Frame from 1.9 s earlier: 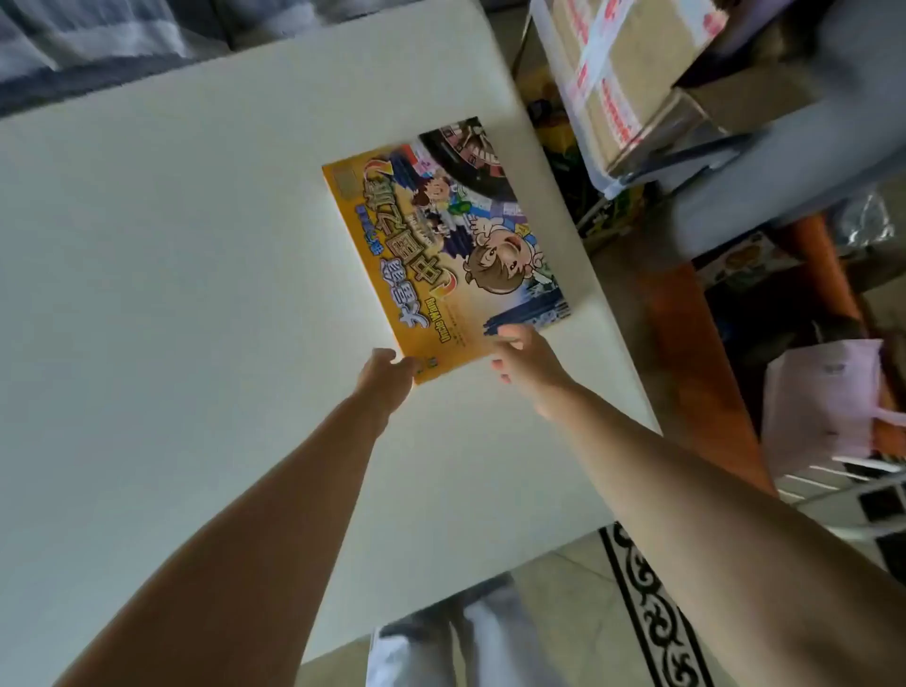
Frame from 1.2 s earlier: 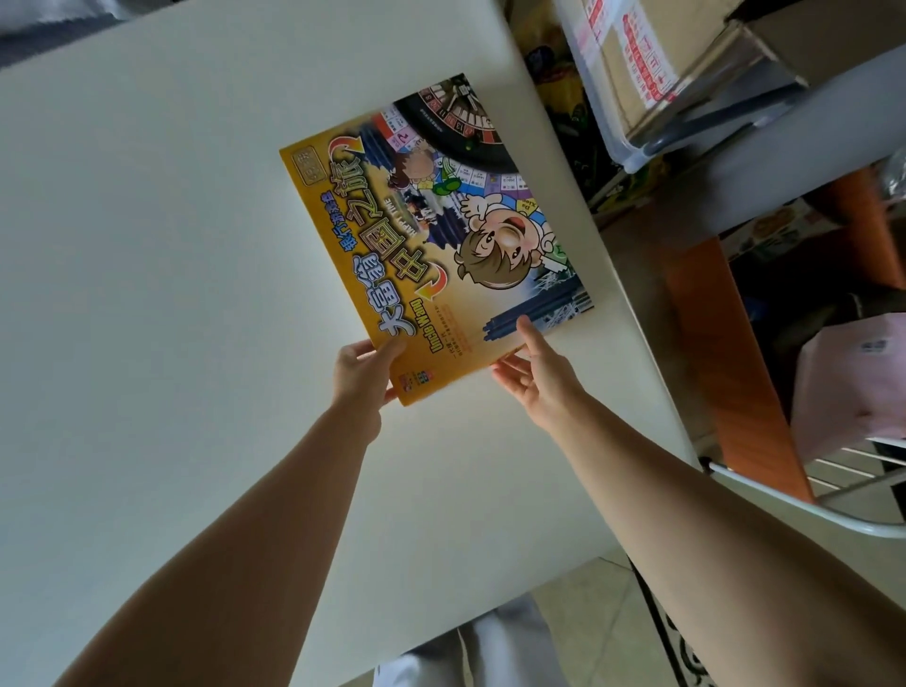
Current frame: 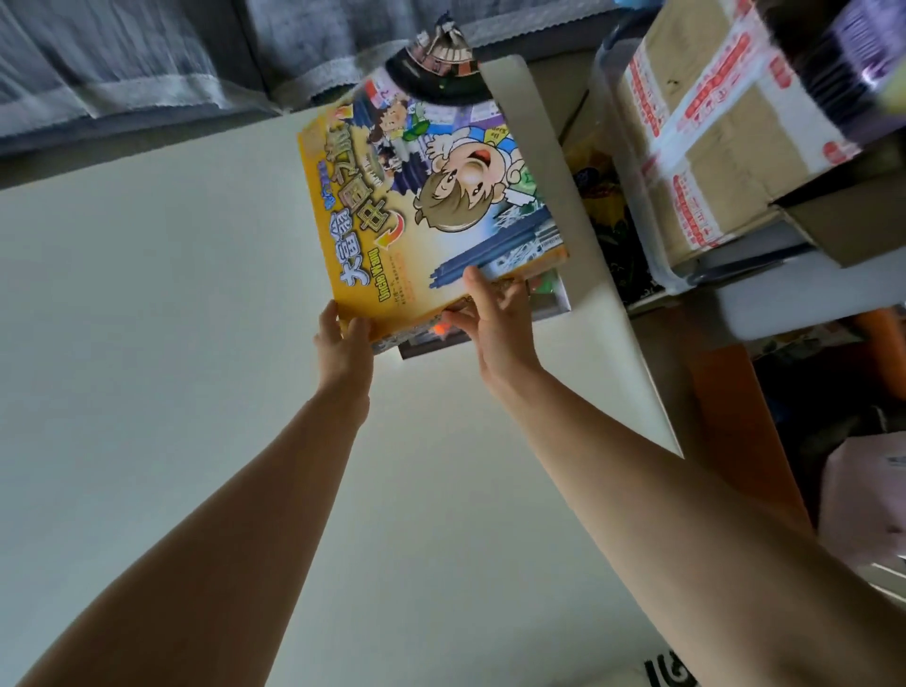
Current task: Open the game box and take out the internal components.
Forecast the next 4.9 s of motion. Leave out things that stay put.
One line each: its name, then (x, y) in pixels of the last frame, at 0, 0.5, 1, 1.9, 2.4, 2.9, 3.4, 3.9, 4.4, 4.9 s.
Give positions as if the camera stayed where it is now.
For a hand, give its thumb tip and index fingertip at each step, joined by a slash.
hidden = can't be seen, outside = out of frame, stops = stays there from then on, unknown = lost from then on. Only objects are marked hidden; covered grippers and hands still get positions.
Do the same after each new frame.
yellow illustrated game box lid: (425, 191) (163, 352) (213, 399) (228, 376) (221, 390) (317, 226) (424, 187) (440, 206) stops
white game box base with plastic tray: (538, 299) (538, 299) (538, 299) (467, 330) (508, 441) (505, 452) (505, 452) (513, 438) (503, 441) (503, 441)
folded yellow and purple game board: hidden (442, 175) (442, 175) (462, 271) (507, 385) (501, 406) (501, 406) (501, 406) (499, 426) (328, 450)
printed instruction sheet: hidden (453, 267) (453, 267) (481, 364) (511, 494) (509, 502) stops
bag of multicolored plastic pieces: (442, 331) (442, 331) (442, 331) (471, 427) (489, 560) stops
bag of green and red houses: hidden (522, 293) (522, 293) (558, 369) (598, 503) (595, 492) (593, 482) stops
black mini roulette wheel: hidden (378, 192) (378, 192) (396, 292) (434, 387) (462, 378) stops
left hand: (362, 314)/(344, 296) (175, 485)/(248, 445) (268, 526)/(274, 514) (290, 511)/(305, 493) (285, 535)/(306, 511) (349, 401)/(343, 383) (418, 294)/(432, 296) (398, 336)/(401, 345) (460, 448)/(461, 440) (312, 510)/(308, 511)
right hand: (469, 270)/(481, 276) (275, 451)/(252, 440) (315, 428)/(312, 438) (478, 444)/(468, 468) (481, 585)/(466, 620) (473, 352)/(461, 363) (519, 269)/(512, 276) (579, 296)/(572, 305) (541, 402)/(550, 409) (415, 438)/(420, 416)

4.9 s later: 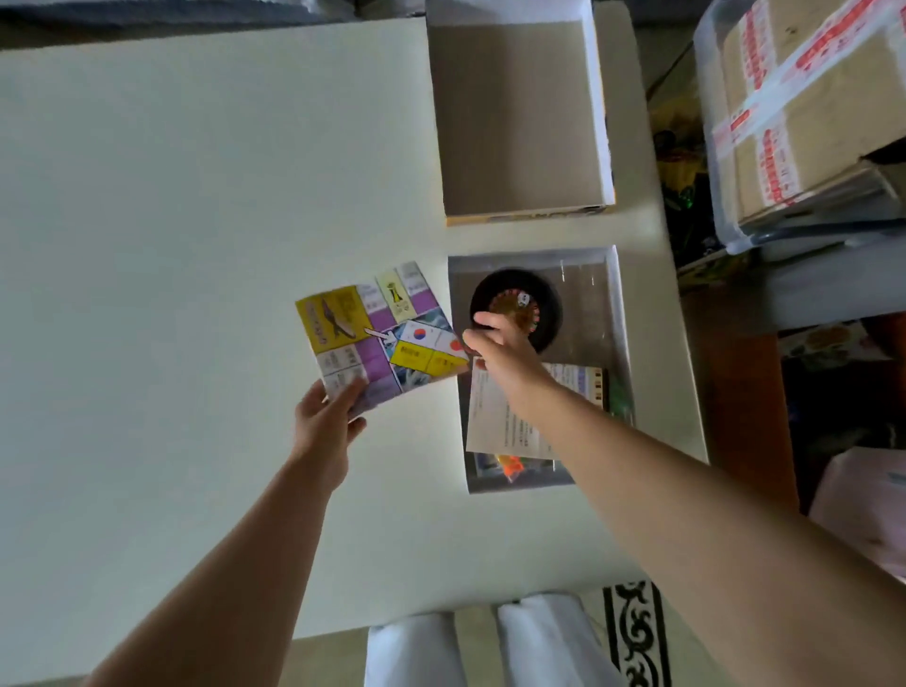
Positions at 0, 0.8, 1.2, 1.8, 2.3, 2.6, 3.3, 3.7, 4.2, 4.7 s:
folded yellow and purple game board: (379, 337) (350, 307) stops
printed instruction sheet: (527, 414) (526, 418) (487, 403) (368, 418) stops
bag of multicolored plastic pieces: (507, 466) (507, 466) (507, 466) (507, 466) (511, 433) (513, 429) (484, 437) (396, 533) (339, 538) (314, 535)
bag of green and red houses: (619, 402) (619, 402) (619, 402) (619, 402) (583, 429) (584, 429) (587, 412) (454, 528) (403, 539) (406, 515)
left hand: (364, 379)/(361, 378) (445, 420)/(454, 409) (424, 400)/(442, 418) (340, 433)/(315, 405) (492, 435)/(493, 396) (508, 431)/(486, 393) (478, 456)/(444, 402) (387, 556)/(396, 503) (318, 544)/(302, 529) (384, 525)/(399, 505)
right hand: (467, 334)/(472, 320) (539, 400)/(555, 381) (523, 377)/(521, 394) (520, 416)/(509, 406) (578, 440)/(590, 391) (586, 441)/(603, 412) (575, 439)/(581, 408) (448, 533)/(439, 516) (401, 532)/(414, 531) (502, 472)/(500, 460)

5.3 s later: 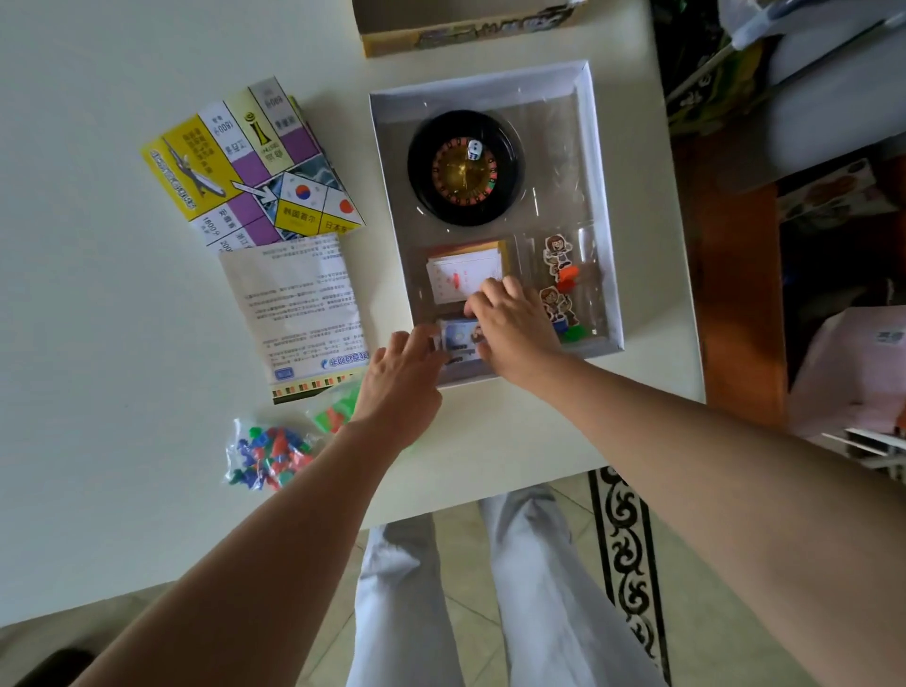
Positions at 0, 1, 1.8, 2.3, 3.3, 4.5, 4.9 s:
bunch of cartoon character tokens: (562, 286) (552, 287) (532, 297) (324, 349) outside outside outside
left hand: (429, 381)/(450, 350) (495, 322)/(508, 313) (520, 290)/(536, 292) (271, 372)/(290, 364) outside outside outside
right hand: (484, 338)/(473, 309) (573, 299)/(561, 274) (538, 283)/(539, 270) (284, 368)/(271, 344) outside outside outside

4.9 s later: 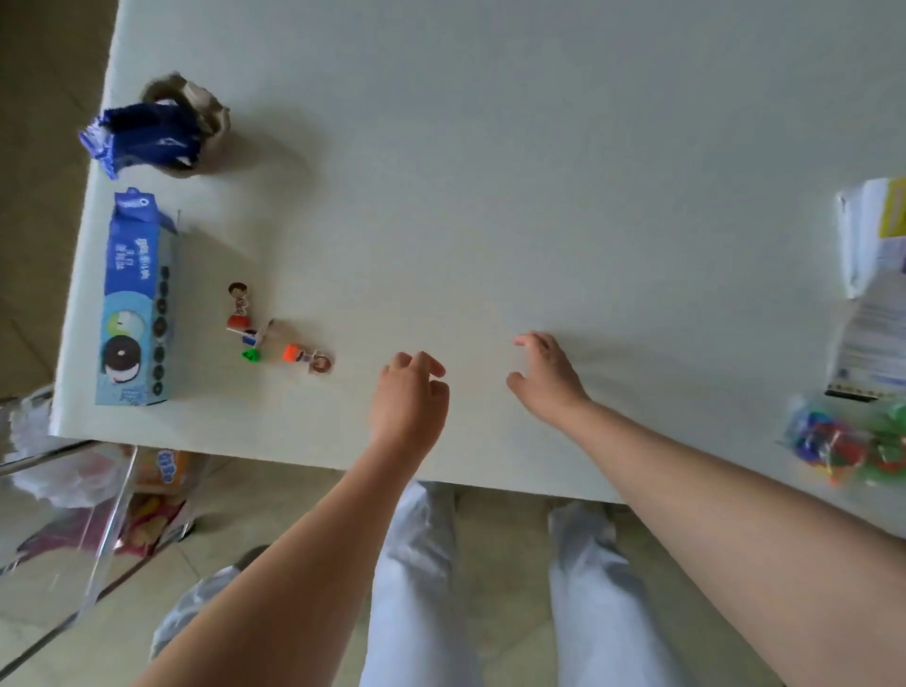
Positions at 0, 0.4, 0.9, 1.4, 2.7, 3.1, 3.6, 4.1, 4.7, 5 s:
folded yellow and purple game board: (878, 231) (878, 231) (878, 231) (878, 231) outside (877, 233) outside outside stops
small white die: outside outside outside outside outside outside outside (845, 248) (832, 250) (832, 250)
left hand: (428, 379)/(439, 365) (655, 417)/(650, 370) (768, 383)/(754, 347) (882, 363)/(890, 325) outside outside outside (832, 272)/(833, 252) outside outside
right hand: (514, 373)/(519, 340) (703, 430)/(693, 388) (858, 369)/(856, 338) (876, 372)/(875, 354) outside outside outside (849, 244)/(844, 239) outside outside

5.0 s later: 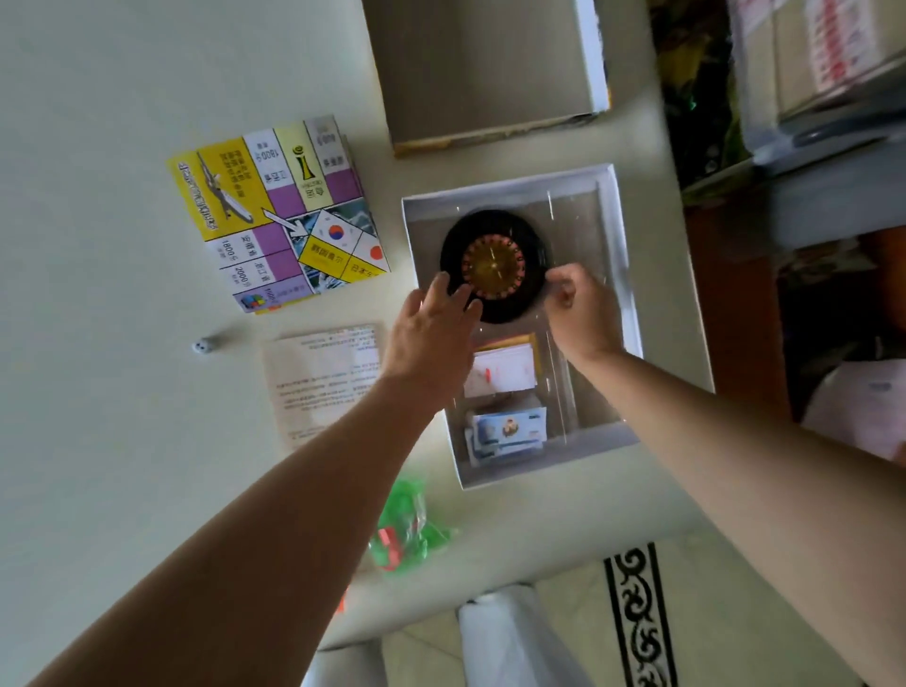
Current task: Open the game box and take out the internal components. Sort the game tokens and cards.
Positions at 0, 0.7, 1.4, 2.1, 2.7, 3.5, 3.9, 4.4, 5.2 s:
black mini roulette wheel: (494, 266) (497, 265) (498, 265) (423, 334) (217, 459) (209, 463) stops
stack of blue play money: (507, 432) (507, 432) (507, 432) (507, 432) (507, 432) (507, 432) (495, 441) (491, 438) (486, 441)
left hand: (470, 334)/(477, 293) (470, 333)/(478, 290) (466, 332)/(478, 287) (363, 354)/(367, 364) (154, 504)/(168, 492) (417, 468)/(440, 440) (466, 450)/(480, 410) (464, 459)/(477, 431) (458, 447)/(469, 421)
right hand: (557, 295)/(547, 276) (529, 256)/(551, 244) (542, 257)/(552, 246) (478, 326)/(488, 311) (266, 455)/(274, 428) (514, 440)/(506, 419) (500, 434)/(506, 401) (516, 443)/(509, 416) (512, 445)/(521, 422)

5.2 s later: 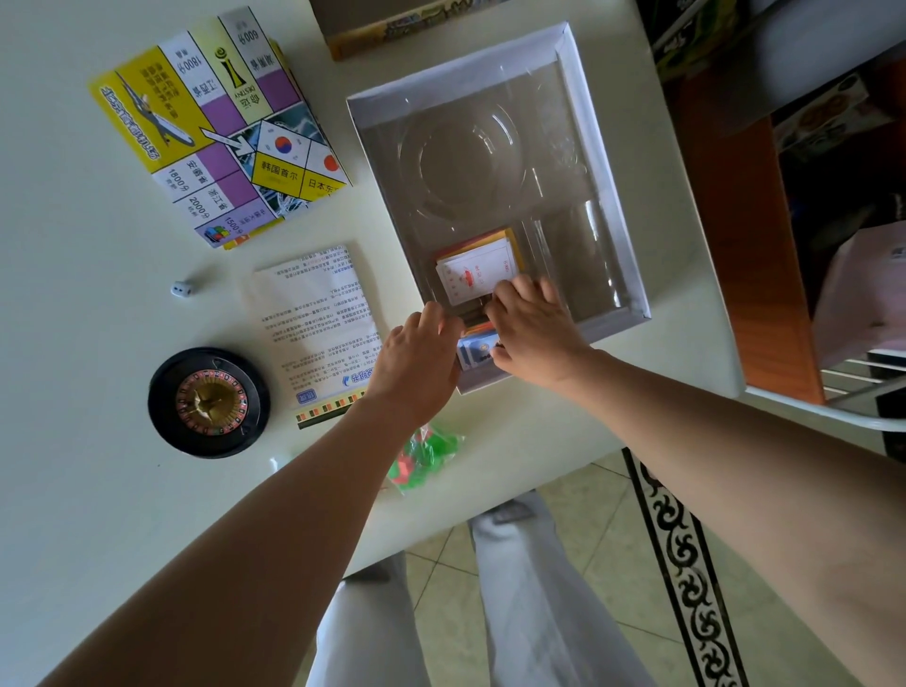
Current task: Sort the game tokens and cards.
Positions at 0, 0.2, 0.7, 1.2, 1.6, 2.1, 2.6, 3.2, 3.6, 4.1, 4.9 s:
stack of blue play money: (477, 346) (477, 346) (476, 349) (477, 347) (480, 347) (449, 311) (228, 421) (104, 554) (37, 637) outside outside
left hand: (446, 350)/(455, 325) (446, 348)/(454, 325) (445, 350)/(453, 329) (451, 345)/(454, 329) (456, 349)/(456, 337) (436, 333)/(449, 334) (221, 438)/(225, 419) (122, 610)/(134, 565) (50, 665)/(68, 627) outside outside
right hand: (505, 347)/(511, 323) (504, 346)/(504, 324) (508, 351)/(501, 328) (512, 358)/(505, 337) (499, 346)/(500, 316) (444, 317)/(441, 307) (212, 425)/(227, 402) (36, 522)/(46, 521) outside outside outside

